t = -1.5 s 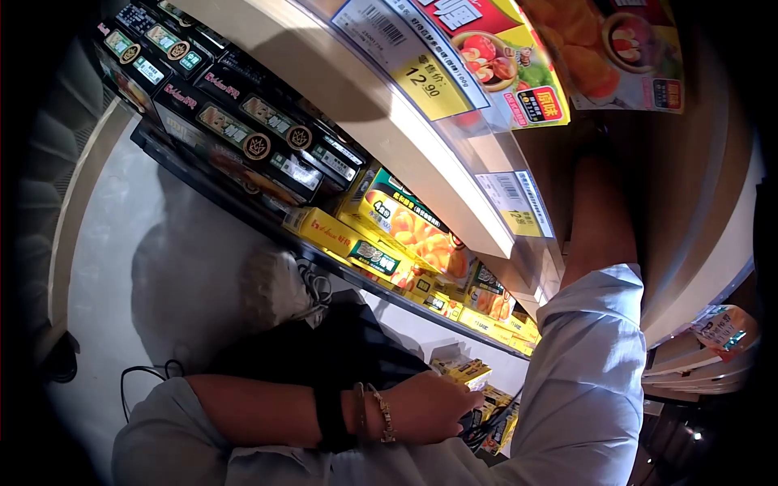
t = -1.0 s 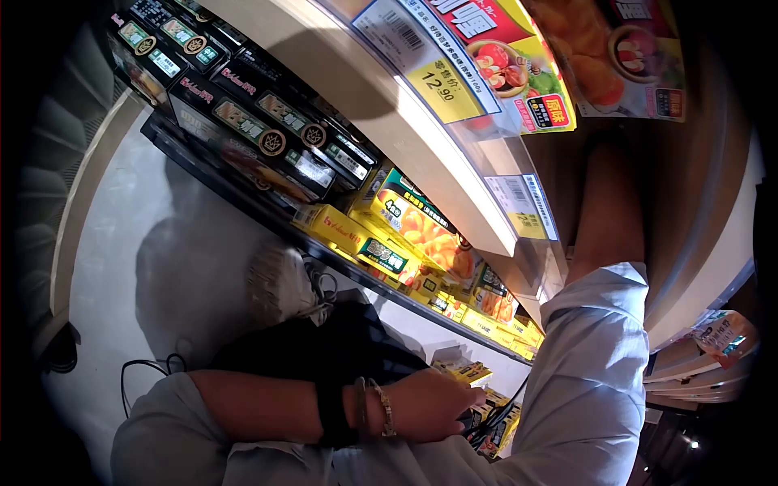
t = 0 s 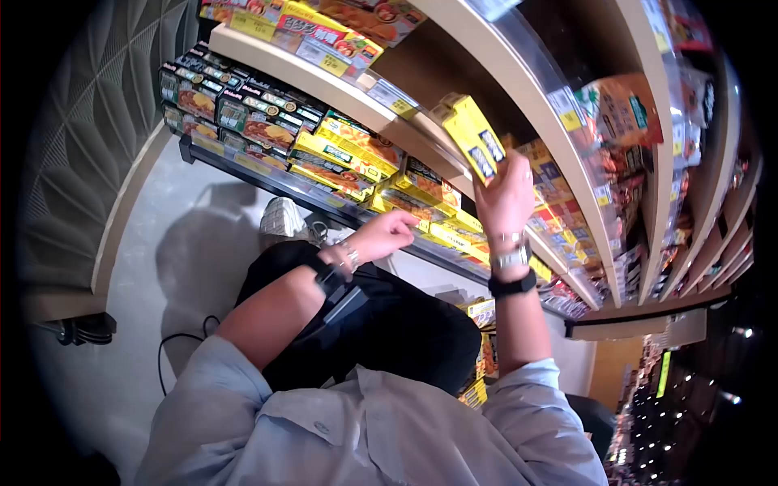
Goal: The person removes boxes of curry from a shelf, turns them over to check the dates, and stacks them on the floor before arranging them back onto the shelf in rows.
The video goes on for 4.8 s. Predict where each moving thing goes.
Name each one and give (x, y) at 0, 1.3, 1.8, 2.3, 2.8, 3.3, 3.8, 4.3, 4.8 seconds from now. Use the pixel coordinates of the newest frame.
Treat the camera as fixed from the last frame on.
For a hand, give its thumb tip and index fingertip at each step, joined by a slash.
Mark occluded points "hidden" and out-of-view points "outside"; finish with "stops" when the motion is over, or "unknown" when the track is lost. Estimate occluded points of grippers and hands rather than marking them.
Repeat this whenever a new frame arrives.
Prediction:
pair of yellow curry boxes: (472, 137) (431, 414) (414, 388) (430, 393) (428, 387) (407, 382) (404, 377) (381, 371) (387, 366)
left hand: (411, 241)/(416, 223) (404, 405)/(408, 370) (364, 355)/(387, 359) (386, 401)/(406, 350) (412, 399)/(423, 372) (394, 391)/(408, 365) (391, 390)/(405, 362) (389, 358)/(380, 340) (383, 351)/(382, 340)
right hand: (484, 176)/(503, 156) (458, 427)/(487, 397) (411, 440)/(481, 381) (400, 412)/(466, 366) (397, 396)/(460, 371) (398, 397)/(443, 365) (400, 388)/(430, 356) (393, 375)/(394, 360) (407, 360)/(401, 349)

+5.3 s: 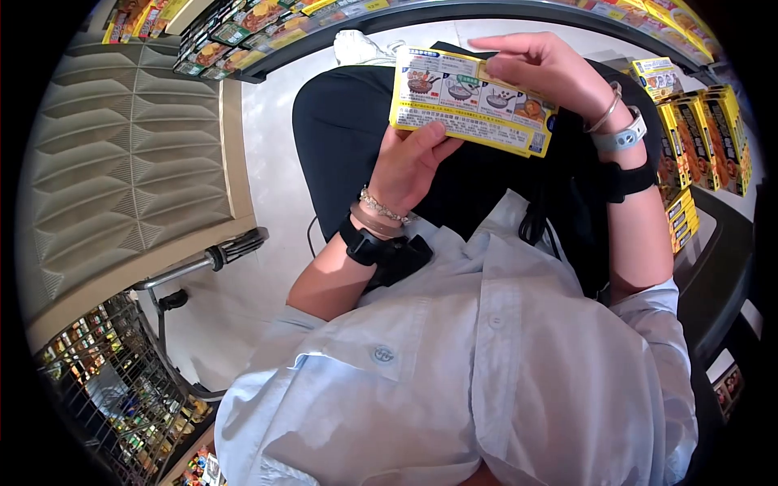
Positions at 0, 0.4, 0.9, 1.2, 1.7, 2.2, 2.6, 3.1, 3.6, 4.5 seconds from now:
pair of yellow curry boxes: (472, 102) (466, 90) (455, 96) (475, 126) (530, 133) (521, 130) (516, 130) (520, 132) (524, 135) (531, 218)
pair of yellow curry boxes: (682, 207) (682, 207) (682, 207) (682, 207) (682, 207) (682, 207) (676, 206) (679, 204) (679, 210) (618, 155)
left hand: (435, 120)/(444, 94) (429, 109)/(437, 85) (444, 130)/(424, 85) (478, 163)/(448, 87) (540, 166)/(518, 102) (532, 164)/(514, 100) (528, 165)/(511, 99) unknown
right hand: (491, 69)/(469, 51) (512, 73)/(491, 51) (509, 108)/(489, 64) (473, 150)/(481, 75) (620, 166)/(649, 88) (679, 197)/(689, 211) (667, 192)/(698, 217) (660, 190)/(685, 203) (666, 191)/(691, 198) (669, 139)/(635, 113)

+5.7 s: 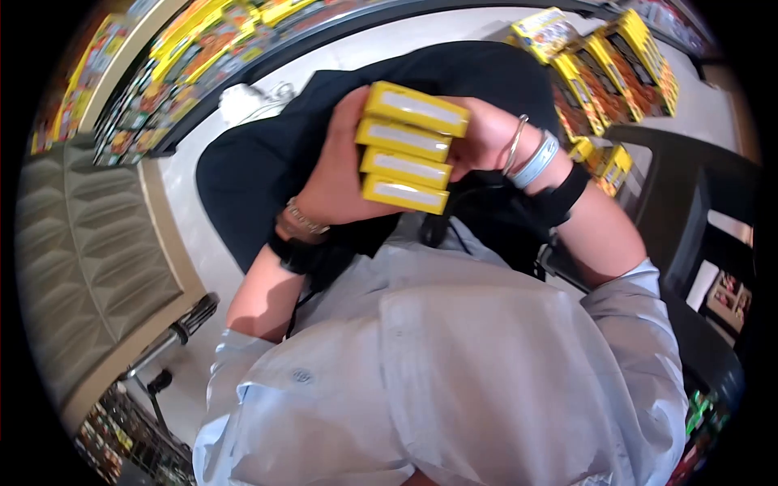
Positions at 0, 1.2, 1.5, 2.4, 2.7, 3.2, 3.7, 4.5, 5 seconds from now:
pair of yellow curry boxes: (406, 180) (418, 188) (413, 201) (347, 186) (372, 32) (371, 48) (367, 57) (361, 84) (365, 59)
pair of yellow curry boxes: (411, 124) (421, 135) (423, 152) (360, 130) outside outside outside (326, 18) (362, 15)
pair of yellow curry boxes: (611, 166) (605, 179) (583, 132) (368, 53) outside outside outside (396, 19) (403, 13)
left hand: (411, 199)/(369, 90) (424, 202)/(393, 105) (406, 209)/(383, 108) (347, 171)/(339, 113) (368, 45)/outside (378, 57)/(341, 2) (371, 32)/(345, 20) (366, 51)/(344, 28) (334, 57)/(331, 35)
right hand: (424, 97)/(412, 130) (628, 162)/(607, 153) (617, 112)/(587, 103) (386, 10)/(356, 47) outside outside outside (394, 15)/(398, 36) (398, 8)/(395, 29)

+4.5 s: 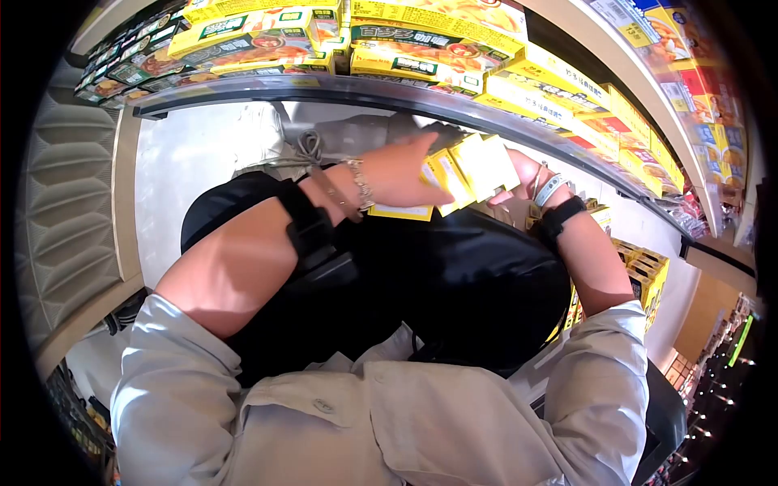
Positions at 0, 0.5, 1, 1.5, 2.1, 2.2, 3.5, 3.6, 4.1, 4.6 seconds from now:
pair of yellow curry boxes: (405, 204) (426, 174) (425, 159) (414, 134) (408, 128) (407, 128) (412, 131) (412, 131) (409, 129) (400, 127)
pair of yellow curry boxes: (447, 180) (462, 168) (465, 164) (454, 141) (448, 135) (448, 136) (453, 139) (453, 139) (450, 137) (441, 137)
pair of yellow curry boxes: (486, 165) (493, 154) (497, 166) (486, 145) (481, 144) (480, 145) (486, 147) (486, 147) (484, 145) (475, 143)
left hand: (439, 191)/(429, 130) (399, 163)/(410, 127) (428, 196)/(411, 112) (419, 177)/(400, 128) (424, 168)/(407, 139) (418, 168)/(404, 137) (404, 167)/(399, 128) (404, 168)/(399, 129) (405, 175)/(403, 140) (398, 173)/(399, 122)
right hand: (481, 142)/(467, 160) (490, 133)/(469, 147) (482, 167)/(469, 166) (461, 185)/(452, 158) (447, 172)/(447, 152) (447, 173)/(449, 154) (434, 200)/(409, 166) (432, 197)/(410, 163) (438, 201)/(420, 178) (545, 248)/(525, 210)

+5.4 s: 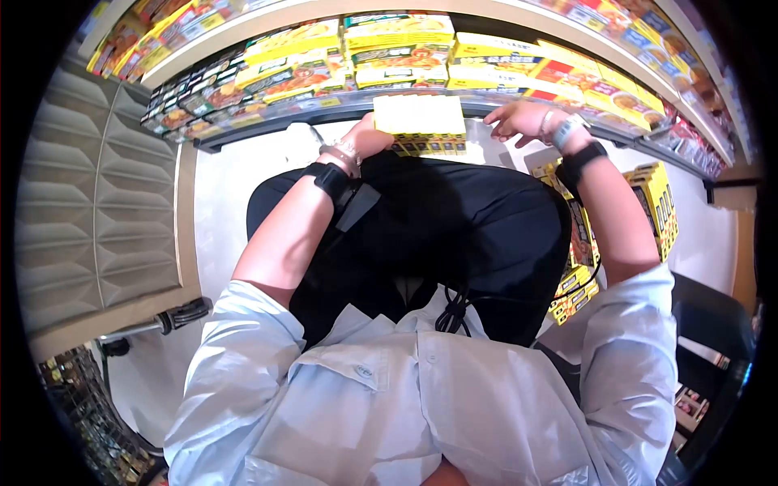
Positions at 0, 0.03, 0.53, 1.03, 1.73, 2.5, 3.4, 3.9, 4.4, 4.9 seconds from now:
pair of yellow curry boxes: (391, 120) (393, 120) (398, 118) (344, 122) stops
pair of yellow curry boxes: (421, 122) (422, 121) (428, 119) (375, 120) stops
pair of yellow curry boxes: (450, 122) (451, 120) (458, 122) (406, 119) (399, 118) stops
bunch of four yellow curry boxes: (655, 204) (655, 204) (655, 204) (655, 204) (652, 198) (648, 192) (538, 215) (448, 244) (435, 255) (426, 276)
left hand: (391, 140)/(402, 123) (391, 138)/(402, 121) (382, 121)/(388, 124) (335, 117)/(326, 128) (295, 106)/(298, 95) (281, 243)/(297, 192) (433, 327)/(403, 188) (420, 297)/(378, 230) (416, 300)/(397, 236) (410, 299)/(399, 227)
right hand: (498, 132)/(486, 123) (495, 133)/(483, 123) (442, 127)/(436, 127) (392, 124)/(388, 129) (603, 87)/(585, 64) (643, 211)/(664, 160) (490, 242)/(510, 195) (449, 237)/(408, 233) (450, 251)/(440, 239) (456, 319)/(455, 254)

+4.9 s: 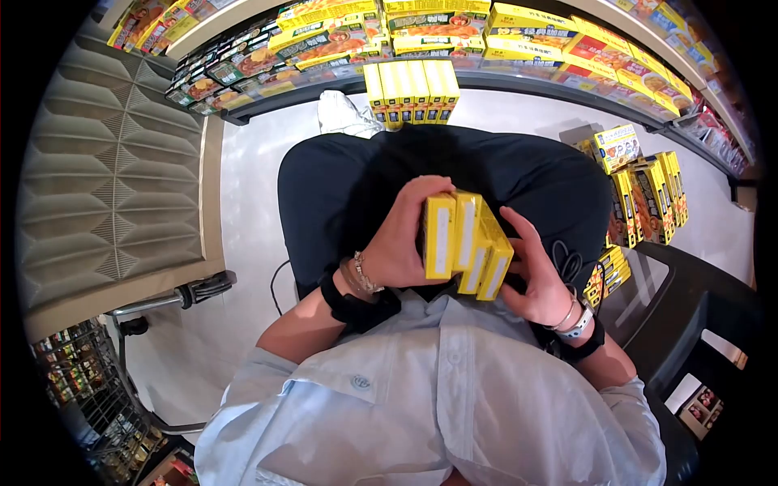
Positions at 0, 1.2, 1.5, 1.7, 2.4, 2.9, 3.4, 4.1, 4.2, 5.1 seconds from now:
bunch of four yellow curry boxes: (467, 243) (571, 76) (521, 76) (494, 81) (474, 96) (474, 90) stops
left hand: (455, 263)/(448, 182) (565, 112)/outside (522, 95)/(517, 41) (484, 102)/(500, 65) (405, 48)/(398, 48) (454, 146)/(460, 127) (460, 144)/(455, 125) (460, 143)/(463, 126) (459, 143)/(465, 129) (451, 224)/(486, 188)
right hand: (500, 286)/(501, 216) (587, 114)/(582, 9) (534, 101)/(516, 42) (500, 107)/(496, 56) (491, 127)/(493, 94) (486, 131)/(473, 114) (484, 131)/(479, 121) (478, 128)/(471, 114) (491, 134)/(487, 120) (647, 198)/(674, 170)

